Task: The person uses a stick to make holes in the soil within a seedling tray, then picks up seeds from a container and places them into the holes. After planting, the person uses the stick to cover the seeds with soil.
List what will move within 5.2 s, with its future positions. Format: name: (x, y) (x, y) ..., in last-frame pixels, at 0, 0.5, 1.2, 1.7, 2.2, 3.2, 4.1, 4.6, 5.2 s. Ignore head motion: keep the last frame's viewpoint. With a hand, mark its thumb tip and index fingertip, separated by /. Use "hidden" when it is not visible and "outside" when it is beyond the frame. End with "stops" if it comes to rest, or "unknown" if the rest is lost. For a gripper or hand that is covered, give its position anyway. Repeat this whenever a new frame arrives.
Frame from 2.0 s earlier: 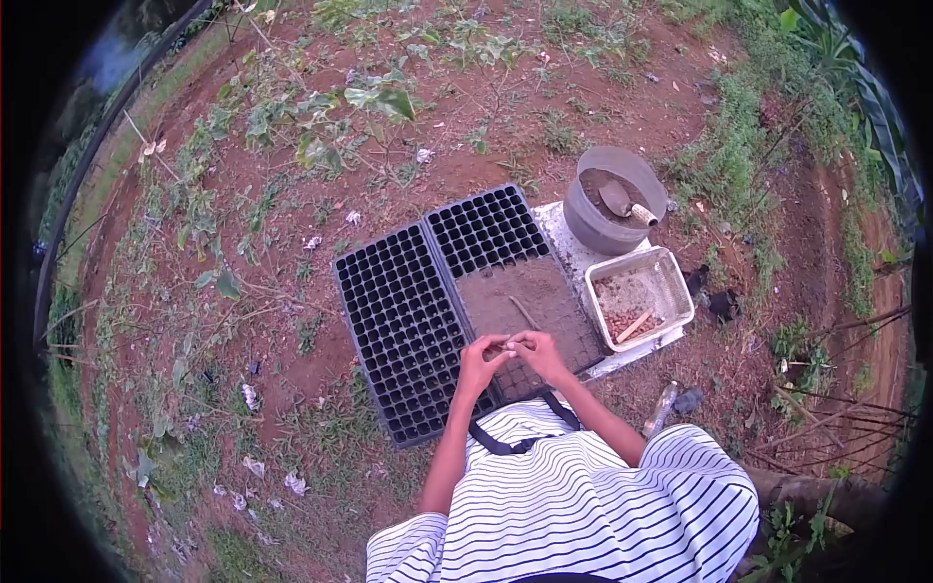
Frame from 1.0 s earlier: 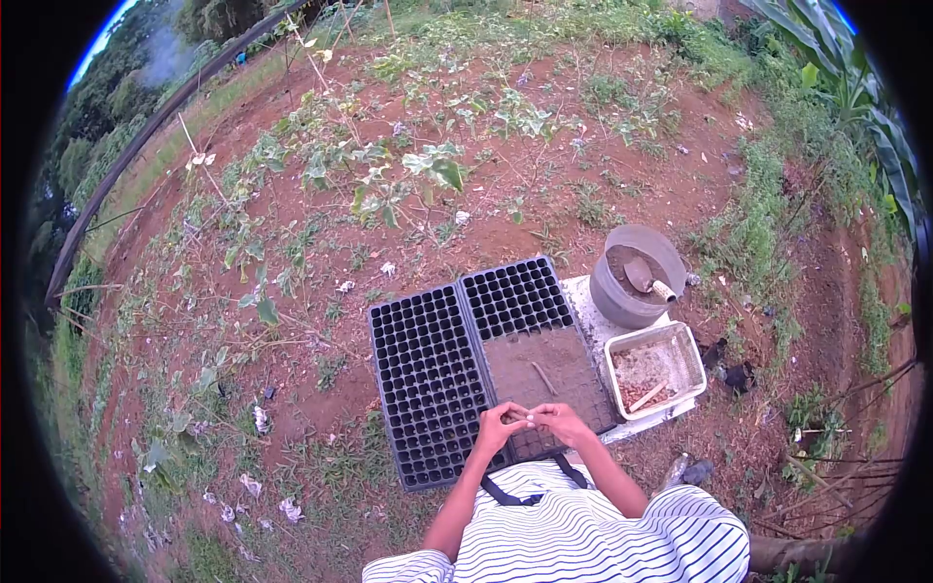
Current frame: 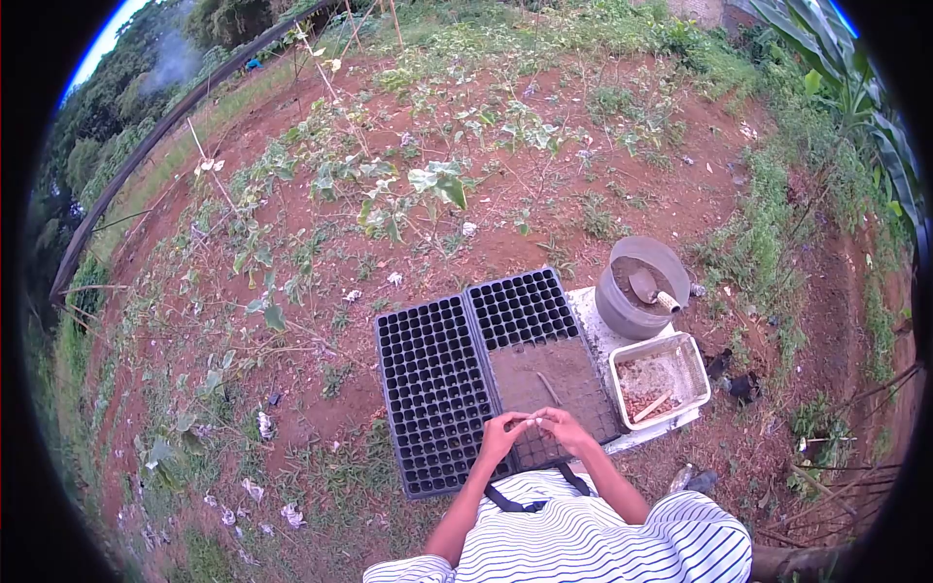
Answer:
small pale seed: (536, 420) (527, 423) (535, 418) (535, 420) (535, 417) (519, 345) hidden hidden hidden
left hand: (530, 423)/(526, 415) (527, 424)/(522, 421) (531, 425)/(527, 418) (530, 421)/(524, 421) (528, 417)/(525, 414) (529, 427)/(491, 391) stops
right hand: (536, 420)/(531, 419) (536, 426)/(529, 423) (535, 419)/(537, 421) (537, 422)/(536, 420) (537, 417)/(536, 416) (521, 344)/(526, 342) (521, 347)/(517, 345) (525, 351)/(523, 345) (546, 378)/(549, 369)

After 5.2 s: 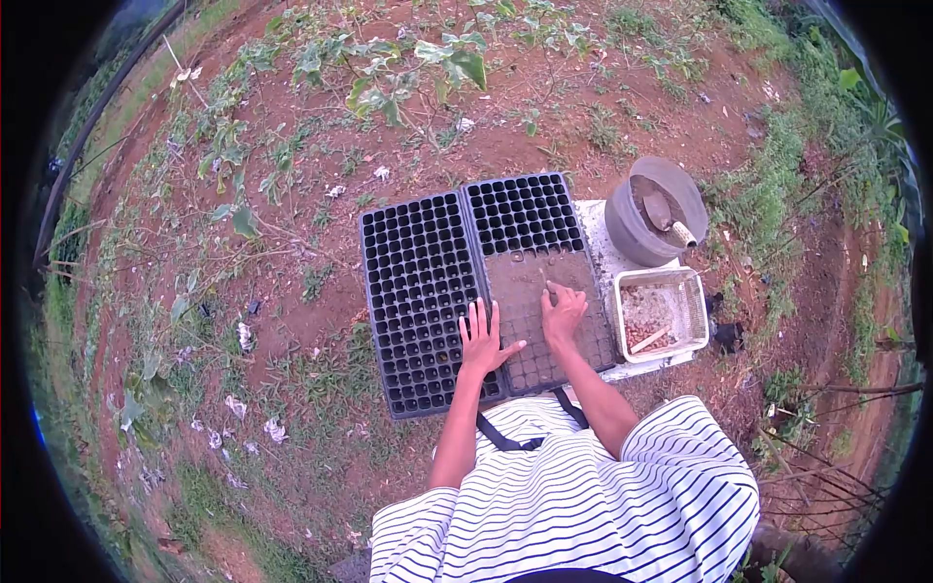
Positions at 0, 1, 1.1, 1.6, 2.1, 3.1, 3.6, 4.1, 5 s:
short gray-brown stick: (548, 287) (524, 293) (523, 286) (522, 256) (513, 243) (507, 252) (508, 270) (516, 239) (577, 247)
right hand: (546, 293)/(550, 284) (528, 296)/(525, 292) (526, 291)/(524, 288) (526, 259)/(524, 257) (516, 243)/(515, 243) (511, 252)/(511, 250) (513, 271)/(512, 269) (517, 239)/(520, 243) (580, 248)/(581, 249)

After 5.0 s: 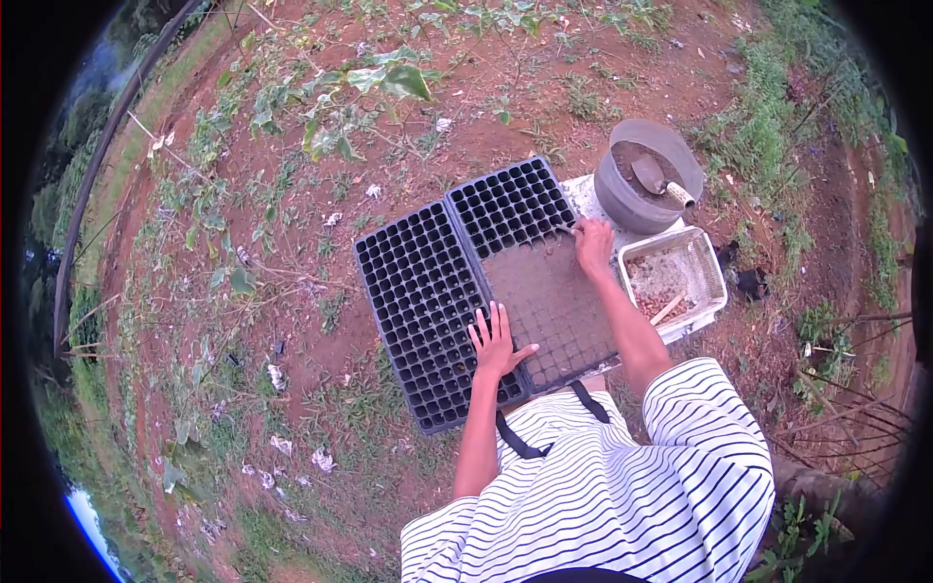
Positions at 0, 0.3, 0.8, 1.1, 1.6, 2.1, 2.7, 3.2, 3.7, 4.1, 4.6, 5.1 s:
short gray-brown stick: (571, 230) (573, 237) (559, 233) (547, 242) (576, 218) (587, 246) (569, 248) (555, 256) (549, 259) (549, 256) (543, 254) (536, 256)
right hand: (575, 231)/(577, 231) (577, 241)/(580, 240) (554, 242)/(550, 237) (546, 256)/(549, 244) (574, 217)/(574, 212) (590, 250)/(591, 246) (573, 254)/(575, 252) (558, 261)/(559, 260) (549, 265)/(553, 261) (546, 260)/(550, 257) (543, 263)/(547, 259) (533, 263)/(538, 258)

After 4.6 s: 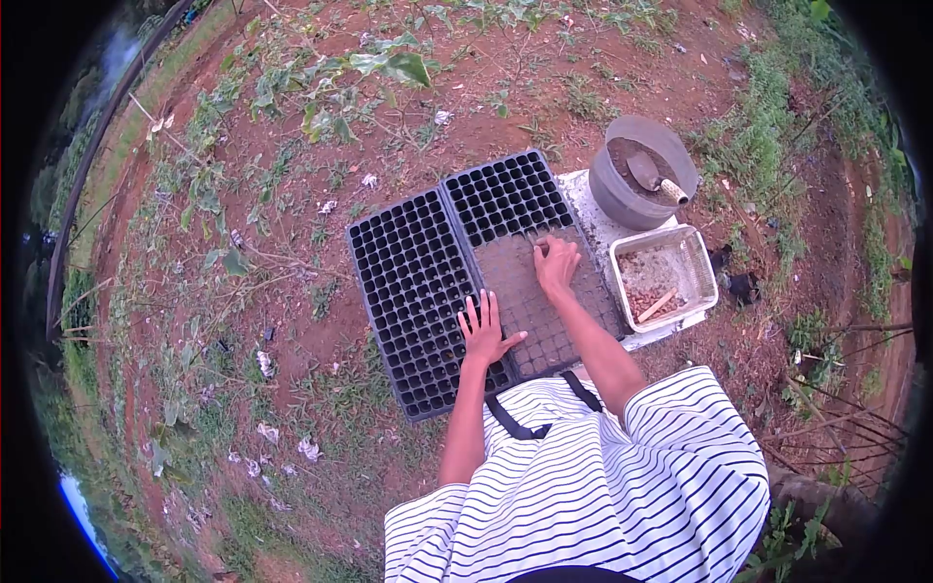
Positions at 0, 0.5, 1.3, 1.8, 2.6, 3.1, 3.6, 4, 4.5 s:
short gray-brown stick: (535, 245) (528, 246) (534, 247) (534, 243) (539, 278) (529, 278) (537, 291) stops
right hand: (535, 253)/(538, 250) (525, 252)/(530, 248) (539, 254)/(545, 250) (538, 251)/(541, 248) (546, 279)/(548, 277) (538, 280)/(538, 277) (552, 300)/(550, 292) (630, 285)/(628, 274) (628, 300)/(631, 292)

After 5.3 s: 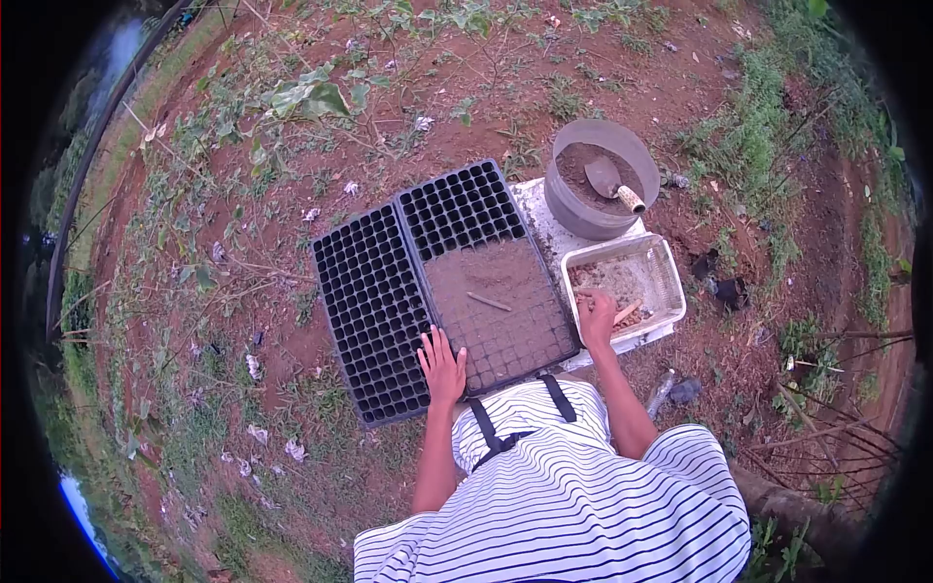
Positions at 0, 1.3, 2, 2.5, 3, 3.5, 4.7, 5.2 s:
left hand: (465, 351)/(440, 330) (445, 326)/(441, 327) (456, 340)/(440, 328) (453, 348)/(445, 335) (459, 353)/(456, 346) (456, 355)/(458, 339) (518, 350)/(513, 336) (512, 345)/(509, 339)
right hand: (585, 299)/(583, 292) (545, 263)/(539, 253) (591, 291)/(598, 288) (585, 307)/(586, 299) (583, 307)/(585, 302) (591, 301)/(589, 293) (526, 344)/(522, 338) (523, 345)/(519, 338)

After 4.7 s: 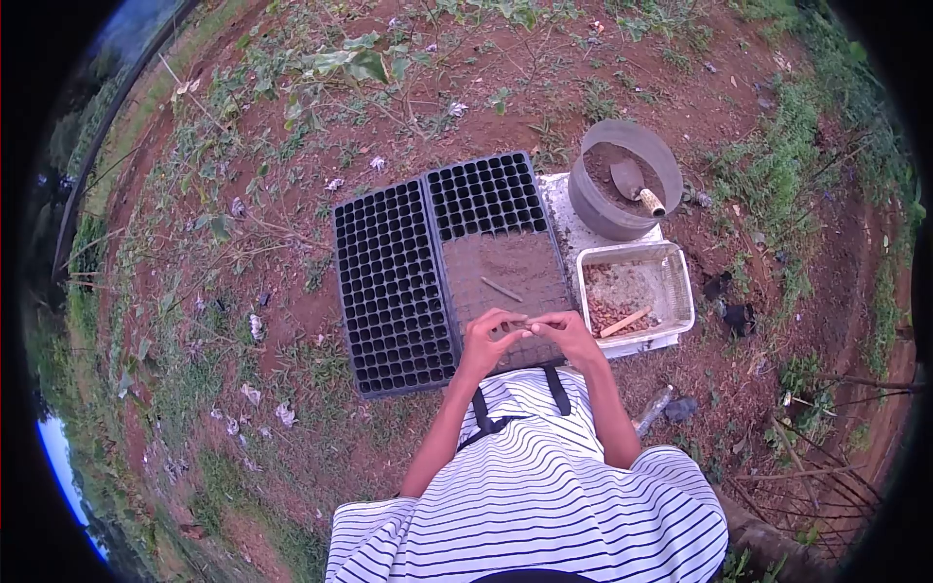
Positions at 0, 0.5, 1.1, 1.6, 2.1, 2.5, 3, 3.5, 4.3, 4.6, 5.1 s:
small pale seed: (529, 325) (525, 326) (521, 322) (502, 245) hidden hidden hidden hidden hidden hidden hidden
left hand: (524, 334)/(521, 320) (519, 329)/(516, 323) (515, 326)/(510, 325) (482, 318)/(449, 291) stops
right hand: (533, 330)/(529, 324) (530, 331)/(527, 324) (525, 323)/(524, 319) (504, 242)/(507, 242) (488, 233)/(489, 233) (487, 232)/(489, 236) (488, 231)/(484, 228) (486, 245)/(485, 234) (506, 303)/(509, 295) (504, 295)/(507, 288) (501, 289)/(502, 284)

